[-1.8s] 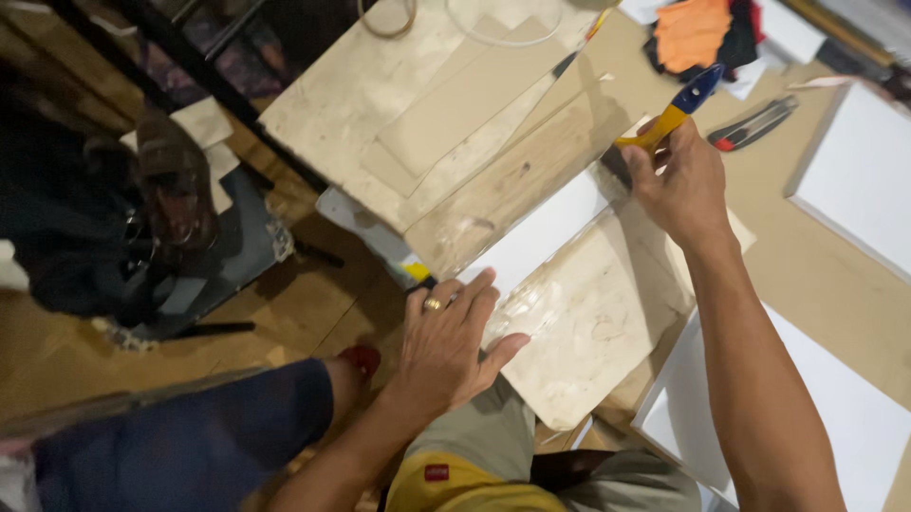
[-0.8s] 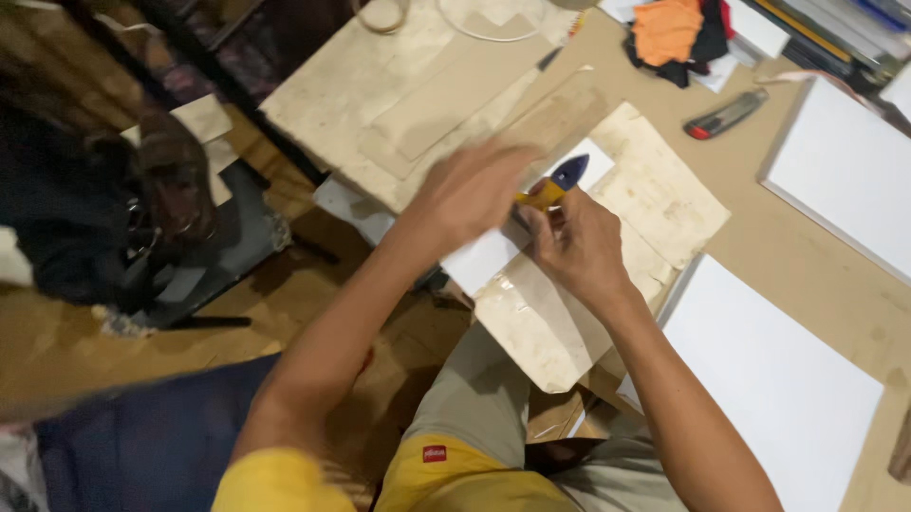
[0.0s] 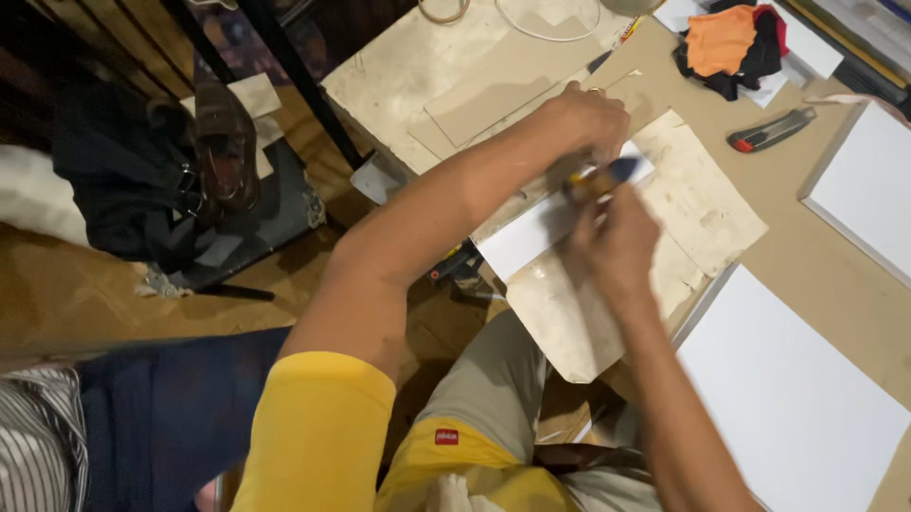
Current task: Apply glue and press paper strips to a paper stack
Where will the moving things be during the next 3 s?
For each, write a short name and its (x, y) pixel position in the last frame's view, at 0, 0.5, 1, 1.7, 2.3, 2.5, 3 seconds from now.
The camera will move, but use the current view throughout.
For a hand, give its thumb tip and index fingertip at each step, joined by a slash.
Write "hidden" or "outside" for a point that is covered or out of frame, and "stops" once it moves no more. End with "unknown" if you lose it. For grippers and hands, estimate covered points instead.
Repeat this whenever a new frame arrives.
yellow and blue handled glue brush: (588, 181) (572, 209) (503, 235) (564, 204) (600, 187) (638, 147) (848, 192)
white paper strip: (555, 216) (556, 223) (575, 200) (570, 200) (579, 202) (553, 219) (570, 210)
left hand: (593, 167)/(599, 156) (599, 166)/(608, 151) (599, 169)/(603, 155) (607, 164)/(616, 146) (472, 277)/(492, 251) (472, 277)/(487, 255) (483, 268)/(489, 253)
right hand: (583, 206)/(586, 190) (574, 241)/(578, 215) (516, 281)/(514, 260) (524, 238)/(529, 236) (528, 229)/(540, 211) (578, 180)/(594, 178) (770, 195)/(811, 166)

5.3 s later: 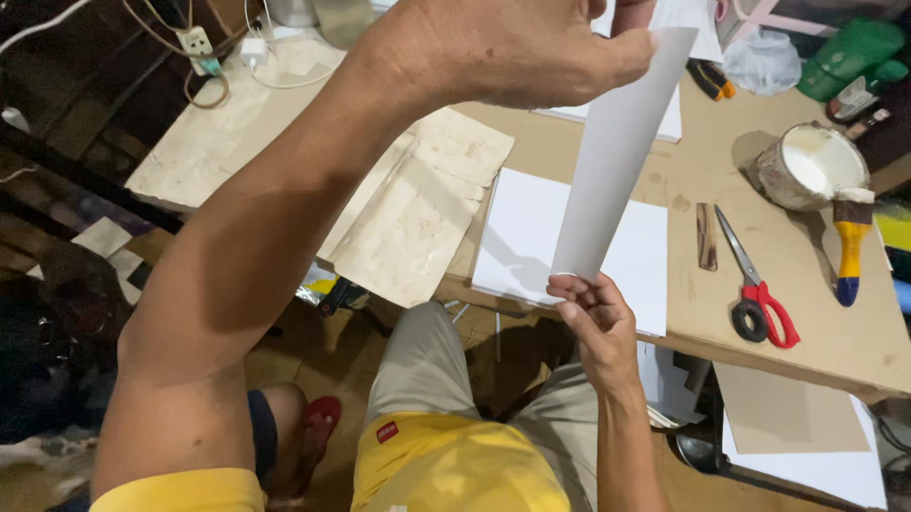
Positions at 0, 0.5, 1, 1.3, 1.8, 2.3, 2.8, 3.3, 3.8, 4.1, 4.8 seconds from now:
white paper strip: (615, 156) (593, 311) (588, 347) (593, 336) (593, 334) (582, 335) (555, 338) (551, 327) (580, 328) (559, 318) (577, 326)
stained beige backing paper: (410, 202) (410, 202) (410, 202) (410, 202) (410, 202) (410, 202) (410, 202) (410, 202) (410, 202) (410, 202) (365, 178)
left hand: (619, 53)/(599, 53) (491, 252)/(479, 251) (473, 305)/(471, 304) (469, 294)/(463, 300) (470, 291)/(461, 302) (471, 290)/(462, 300) (477, 284)/(469, 290) (478, 288)/(470, 293) (470, 298)/(455, 278) (477, 302)/(474, 265) (449, 213)/(451, 182)
right hand: (567, 303)/(573, 270) (674, 359)/(679, 355) (664, 373)/(671, 378) (666, 364)/(674, 371) (664, 363)/(671, 371) (661, 364)/(663, 370) (646, 370)/(648, 375) (652, 354)/(652, 362) (667, 349)/(680, 357) (531, 339)/(547, 308) (650, 243)/(667, 224)

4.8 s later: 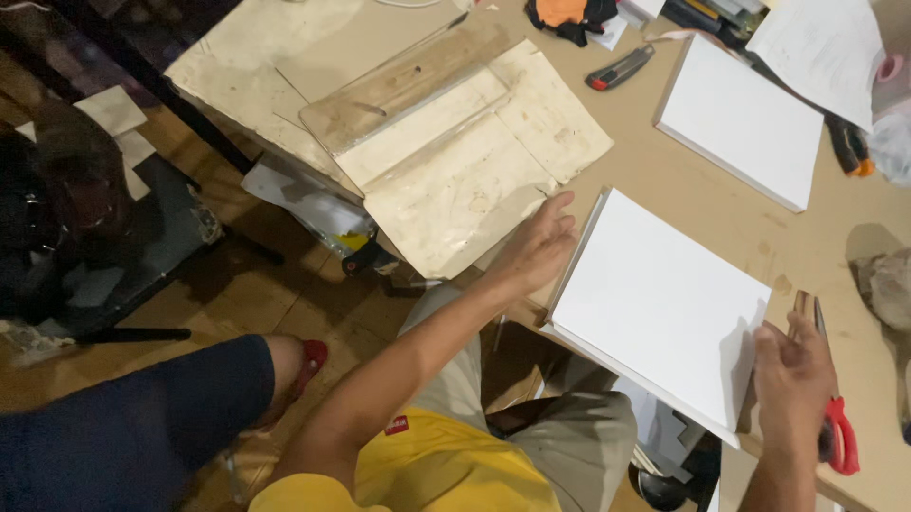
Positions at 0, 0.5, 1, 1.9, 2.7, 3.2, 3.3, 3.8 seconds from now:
white paper strip: (641, 384) (643, 382) (632, 377) (616, 363) (641, 381) (644, 378) (642, 372) (648, 372)
left hand: (567, 238)/(570, 196) (583, 241)/(586, 194) (532, 346)/(585, 303) (553, 331)/(571, 304) (546, 334)/(551, 297) (596, 377)/(611, 373) (595, 373)/(609, 368) (597, 361)/(609, 354)
right hand: (764, 331)/(785, 314) (757, 332)/(785, 311) (689, 393)/(724, 342) (668, 403)/(669, 368) (758, 462)/(773, 445) (700, 430)/(701, 420) (707, 427)/(708, 418) (708, 426)/(712, 414)

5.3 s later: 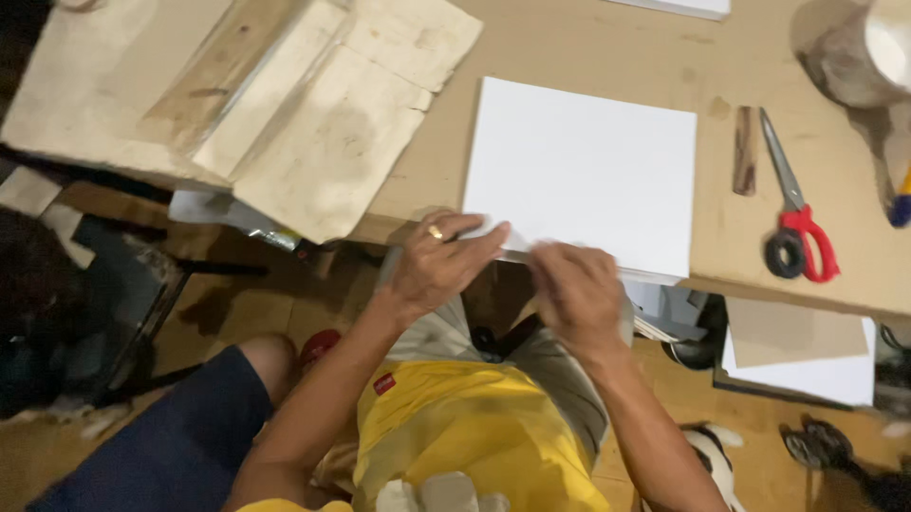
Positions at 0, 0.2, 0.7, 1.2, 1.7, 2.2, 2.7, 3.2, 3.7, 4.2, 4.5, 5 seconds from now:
white paper strip: (576, 257) (560, 256) (571, 262) (574, 261) (573, 259) (582, 260) (610, 251) (598, 105) (570, 237) (557, 252) stops
stack of white paper: (581, 176) (581, 176) (581, 176) (581, 176) (581, 176) (583, 179) (593, 177) (869, 142) (743, 99) (572, 172) (571, 166) (572, 175)
left hand: (500, 250)/(507, 229) (499, 245)/(508, 226) (485, 249)/(494, 225) (484, 245)/(497, 217) (490, 264)/(495, 210) (493, 264)/(505, 208) (612, 219)/(689, 211) (800, 93)/outside (573, 134)/outside (476, 151)/(444, 86) (488, 137)/(471, 84) (508, 83)/(522, 53)
right hand: (541, 258)/(539, 247) (574, 258)/(577, 243) (657, 274)/(678, 253) (516, 253)/(519, 231) (707, 269)/(723, 242) (708, 228)/(720, 210) (720, 203)/(731, 205) (569, 305)/(565, 266) (855, 250)/outside (724, 141)/(770, 114) (693, 141)/(722, 112) (701, 120)/(717, 82)

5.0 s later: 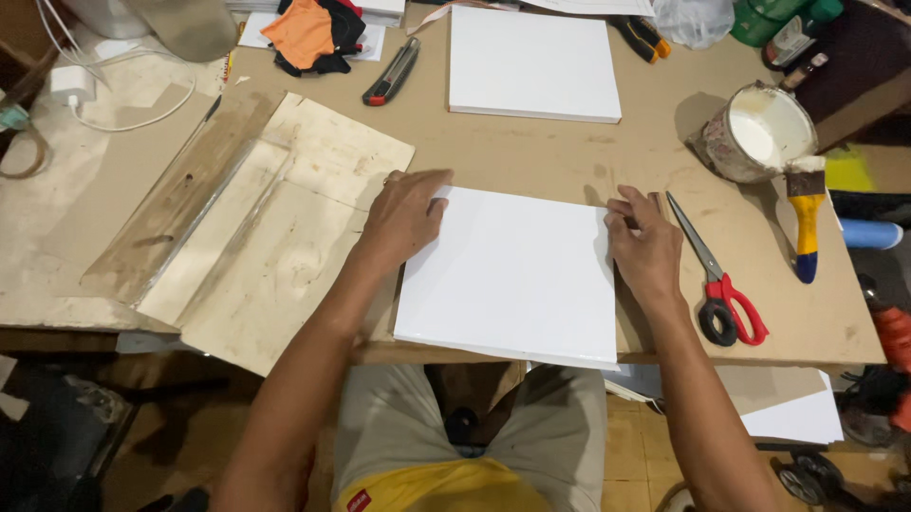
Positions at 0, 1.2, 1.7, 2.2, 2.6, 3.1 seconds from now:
white paper strip: (505, 353) (504, 354) (501, 349) (507, 346) (505, 351) (488, 345)
left hand: (441, 203)/(450, 176) (437, 257)/(433, 200) (395, 336)/(397, 296) (404, 334)/(401, 298) (404, 327)/(395, 291) (517, 387)/(540, 368)
right hand: (615, 218)/(621, 186) (643, 252)/(640, 227) (603, 365)/(627, 333) (602, 349)/(623, 330) (598, 346)/(614, 327) (600, 343)/(616, 325)

